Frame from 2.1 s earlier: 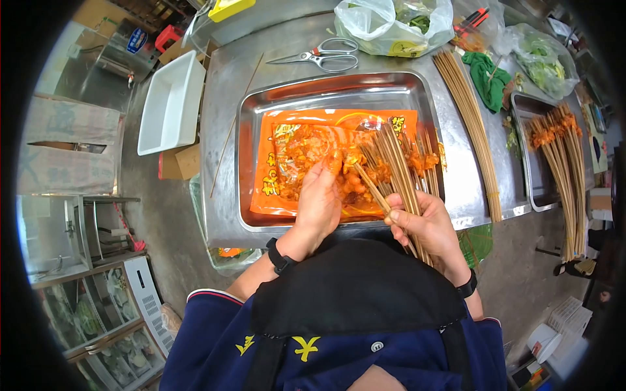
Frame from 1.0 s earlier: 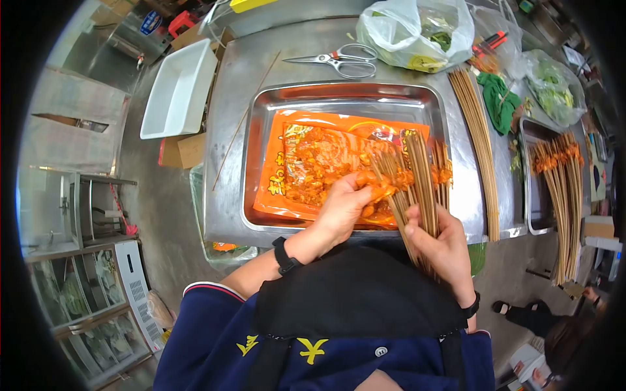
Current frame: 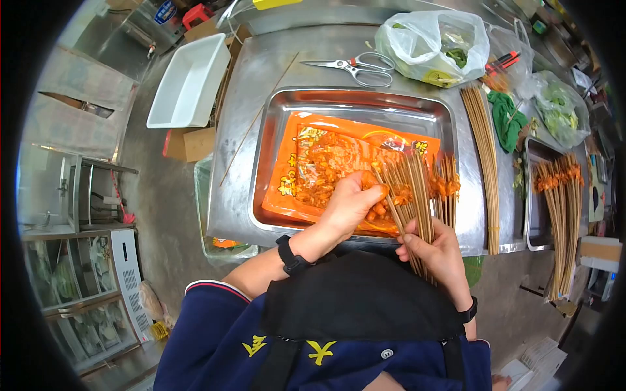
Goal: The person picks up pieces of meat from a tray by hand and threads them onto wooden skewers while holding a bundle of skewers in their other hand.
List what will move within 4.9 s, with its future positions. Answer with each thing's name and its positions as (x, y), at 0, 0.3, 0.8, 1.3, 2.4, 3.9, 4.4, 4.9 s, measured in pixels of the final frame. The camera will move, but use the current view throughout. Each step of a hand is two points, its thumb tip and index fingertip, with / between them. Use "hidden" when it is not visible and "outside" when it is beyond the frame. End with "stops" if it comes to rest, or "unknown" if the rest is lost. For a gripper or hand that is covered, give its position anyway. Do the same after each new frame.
marinated meat piece: hidden hidden hidden (349, 175) (365, 166) (371, 174) (391, 202) (391, 189)
left hand: (383, 186)/(388, 188) (322, 173)/(323, 166) (311, 209)/(307, 191) (350, 188)/(348, 175) (363, 169)/(373, 167) (366, 167)/(375, 163) (385, 192)/(394, 189) (391, 189)/(394, 178)

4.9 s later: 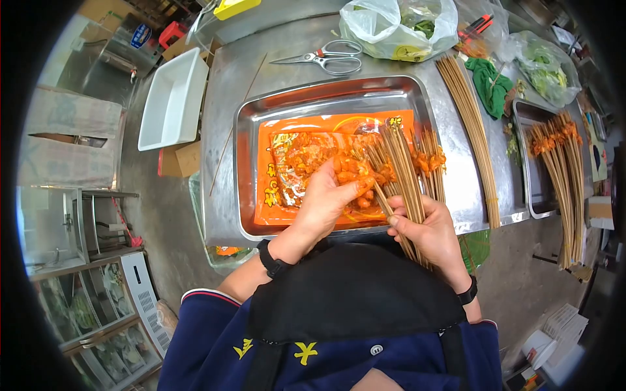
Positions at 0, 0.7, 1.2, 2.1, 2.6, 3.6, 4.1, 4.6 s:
marinated meat piece: (362, 174) (341, 158) (344, 158) (343, 159) (350, 161) (379, 169) (366, 170) (375, 173)
left hand: (362, 174)/(365, 162) (338, 152)/(342, 137) (338, 152)/(348, 145) (333, 152)/(342, 144) (343, 158)/(354, 152) (381, 162)/(387, 163) (367, 168)/(375, 168) (365, 171)/(369, 171)
right hand: (394, 219)/(390, 203) (391, 221)/(387, 206) (390, 224)/(386, 209) (389, 226)/(386, 211) (392, 224)/(387, 211) (402, 219)/(389, 209) (385, 218)/(380, 212) (396, 209)/(391, 204)

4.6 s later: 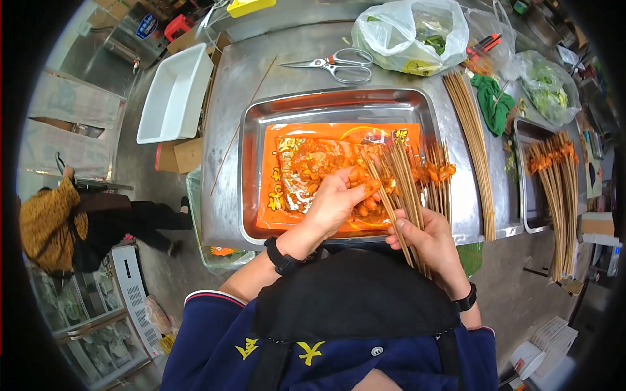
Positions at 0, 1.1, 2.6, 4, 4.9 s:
bundle of wooden skewers: (411, 207) (411, 207) (446, 222) (429, 216) (419, 204)
marinated meat piece: (383, 184) (389, 190) (415, 194) (396, 189) (389, 182)
left hand: (375, 182)/(377, 182) (378, 187)/(381, 182) (354, 208)/(356, 192) (327, 229)/(327, 219) (290, 226)/(301, 216)
right hand: (401, 220)/(396, 214) (404, 225)/(400, 221) (441, 228)/(440, 223) (423, 221)/(423, 218) (415, 213)/(414, 210)

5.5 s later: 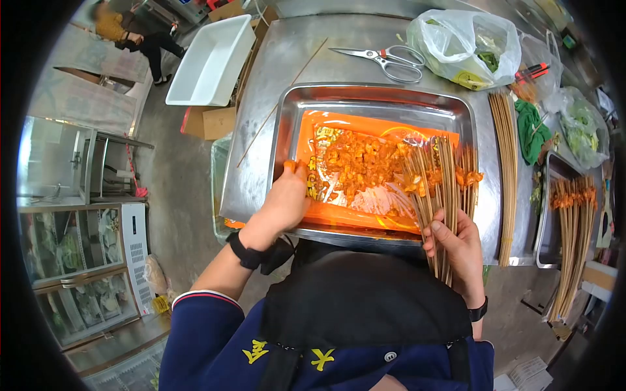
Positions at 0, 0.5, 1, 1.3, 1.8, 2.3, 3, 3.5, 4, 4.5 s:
bundle of wooden skewers: (441, 211) (435, 214) (454, 220) (457, 220) (457, 217) (438, 208) (419, 208) stops
marinated meat piece: (416, 184) (407, 187) (426, 192) (429, 193) (430, 193) (409, 189) hidden hidden hidden hidden
left hand: (305, 196)/(304, 164) (318, 180)/(320, 163) (344, 146)/(339, 137) (371, 168)/(366, 147) (382, 180)/(391, 164) (357, 175)/(359, 161) (352, 157)/(362, 152) (354, 157)/(362, 149) (362, 163)/(367, 151) (355, 162)/(365, 149)
right hand: (436, 221)/(437, 218) (429, 223)/(429, 222) (449, 228)/(450, 225) (452, 231)/(452, 227) (451, 230)/(451, 227) (427, 226)/(425, 222) (408, 235)/(408, 229) stops

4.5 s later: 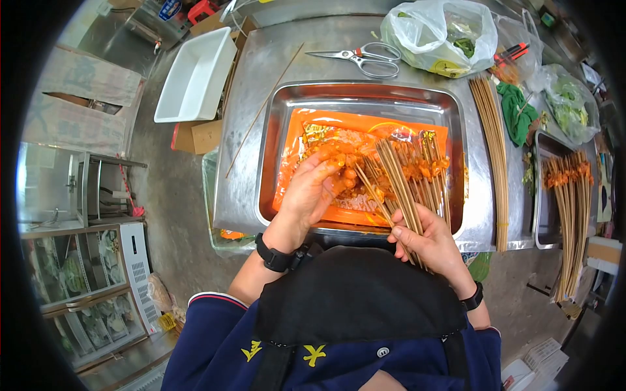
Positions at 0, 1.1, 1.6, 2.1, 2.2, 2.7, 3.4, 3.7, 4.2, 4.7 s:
marinated meat piece: (342, 159) (345, 159) (343, 156) (346, 157) (346, 157) (356, 161) (379, 186) (379, 186) (386, 184) (383, 182)
left hand: (336, 160)/(345, 147) (336, 161)/(346, 148) (335, 157)/(341, 144) (345, 158)/(351, 144) (346, 158)/(352, 145) (347, 165)/(351, 148) (369, 178)/(375, 177) (373, 181)/(379, 181) (381, 172)/(385, 166) (382, 182)/(390, 180)
right hand: (397, 229)/(395, 221) (398, 229)/(394, 218) (398, 229)/(394, 218) (398, 229)/(395, 218) (399, 228)/(396, 217) (399, 229)/(394, 213) (405, 223)/(402, 208) (402, 228)/(398, 212) (407, 224)/(397, 218) (399, 228)/(394, 218)

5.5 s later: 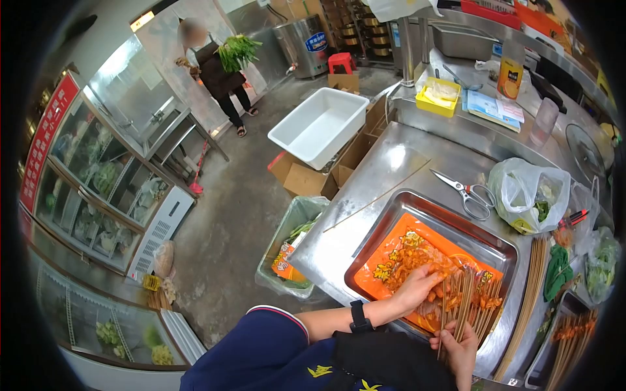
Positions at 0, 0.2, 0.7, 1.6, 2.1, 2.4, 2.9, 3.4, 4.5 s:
left hand: (442, 273)/(449, 274) (439, 272)/(447, 274) (439, 270)/(443, 270) (439, 270)/(445, 269) (439, 270)/(446, 270) (439, 271)/(445, 271) (439, 271)/(445, 271) (440, 270)/(446, 272) (406, 265)/(405, 259)

